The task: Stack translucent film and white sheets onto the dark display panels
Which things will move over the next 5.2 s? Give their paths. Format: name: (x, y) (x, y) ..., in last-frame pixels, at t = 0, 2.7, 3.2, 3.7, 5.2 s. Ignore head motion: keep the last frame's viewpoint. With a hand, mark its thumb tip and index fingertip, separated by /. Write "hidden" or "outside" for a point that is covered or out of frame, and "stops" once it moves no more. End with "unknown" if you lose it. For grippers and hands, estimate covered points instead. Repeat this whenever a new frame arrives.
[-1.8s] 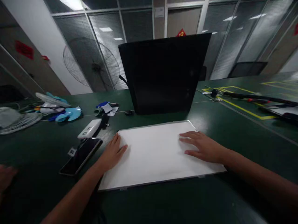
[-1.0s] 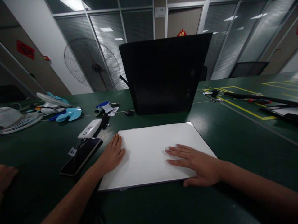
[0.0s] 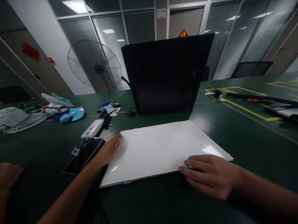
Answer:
dark display panel: hidden hidden hidden (185, 151) (165, 151)
left hand: (120, 141)/(123, 137) (130, 147)/(132, 138) (130, 147)/(132, 139) (118, 136)/(121, 135) (127, 145)/(128, 136)

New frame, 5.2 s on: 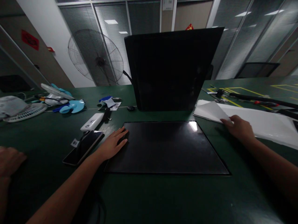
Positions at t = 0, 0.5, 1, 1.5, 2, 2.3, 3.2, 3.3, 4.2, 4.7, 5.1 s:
dark display panel: (165, 147) (165, 147) (165, 147) (165, 147) (165, 147) (165, 147) (137, 153) (130, 155) (161, 164) stops
glossy translucent film: (249, 121) (251, 123) (245, 124) (229, 131) (209, 131) (193, 134) (180, 131) (171, 133) (164, 138) (159, 139) (158, 140)
left hand: (127, 140)/(128, 131) (127, 140)/(128, 131) (127, 140)/(128, 131) (126, 140)/(128, 131) (127, 140)/(128, 131) (127, 139)/(128, 131) (127, 139)/(128, 131) (128, 141)/(129, 131) (129, 143)/(130, 134) (126, 137)/(123, 135) (122, 137)/(121, 131)
right hand: (222, 120)/(228, 121) (225, 123)/(224, 120) (214, 127)/(213, 125) (194, 142)/(199, 134) (186, 167)/(179, 142) (186, 177)/(173, 146) (186, 160)/(178, 149) (187, 169)/(174, 153) (190, 150)/(184, 142) (193, 161)/(180, 148) (195, 164)/(181, 151)

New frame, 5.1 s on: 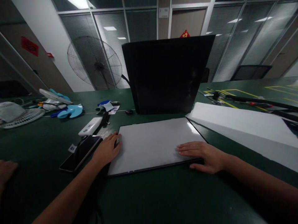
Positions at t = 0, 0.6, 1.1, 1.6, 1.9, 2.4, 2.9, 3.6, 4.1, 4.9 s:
matte translucent film: (244, 128) (244, 128) (249, 127) (251, 126) (230, 136) (196, 140) (183, 140) (170, 142) (159, 144) (158, 145)
right hand: (193, 168)/(179, 154) (195, 134)/(196, 131) (215, 128)/(215, 123) (224, 123)/(227, 124) (200, 139)/(204, 141) (187, 152)/(182, 145) (196, 135)/(199, 137) (200, 132)/(200, 132) (195, 136)/(193, 134) (193, 142)/(188, 140)

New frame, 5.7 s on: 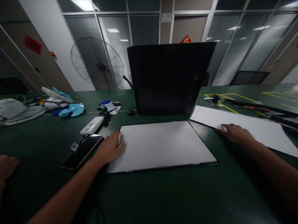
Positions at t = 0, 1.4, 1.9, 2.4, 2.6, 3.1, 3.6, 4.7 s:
opaque white sheet: (244, 126) (182, 134) (170, 142) (167, 133) (164, 137) (158, 143) (154, 145) (157, 141)
right hand: (217, 129)/(222, 127) (193, 150)/(187, 147) (191, 151)/(182, 138) (196, 139)/(192, 131) (195, 142)/(189, 133) (191, 144)/(185, 134) (189, 149)/(182, 137) (192, 156)/(182, 138)

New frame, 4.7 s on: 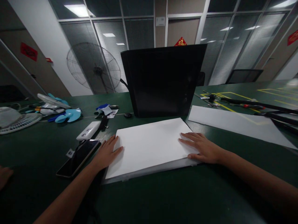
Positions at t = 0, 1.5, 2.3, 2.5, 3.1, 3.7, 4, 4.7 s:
right hand: (189, 158)/(179, 139) (200, 159)/(188, 134) (199, 147)/(190, 141) (201, 144)/(195, 138) (202, 150)/(196, 146) (204, 139)/(195, 140) (194, 138)/(190, 131) (195, 139)/(189, 131)

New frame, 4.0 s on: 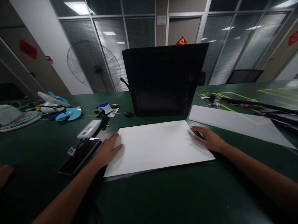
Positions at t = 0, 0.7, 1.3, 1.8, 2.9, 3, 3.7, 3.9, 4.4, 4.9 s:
frosted translucent film: (239, 123) (239, 123) (240, 124) hidden (172, 143) (172, 143) (160, 139) (158, 139) (156, 141) (155, 144)
right hand: (194, 137)/(190, 130) (195, 138)/(190, 130) (216, 126)/(218, 124) unknown

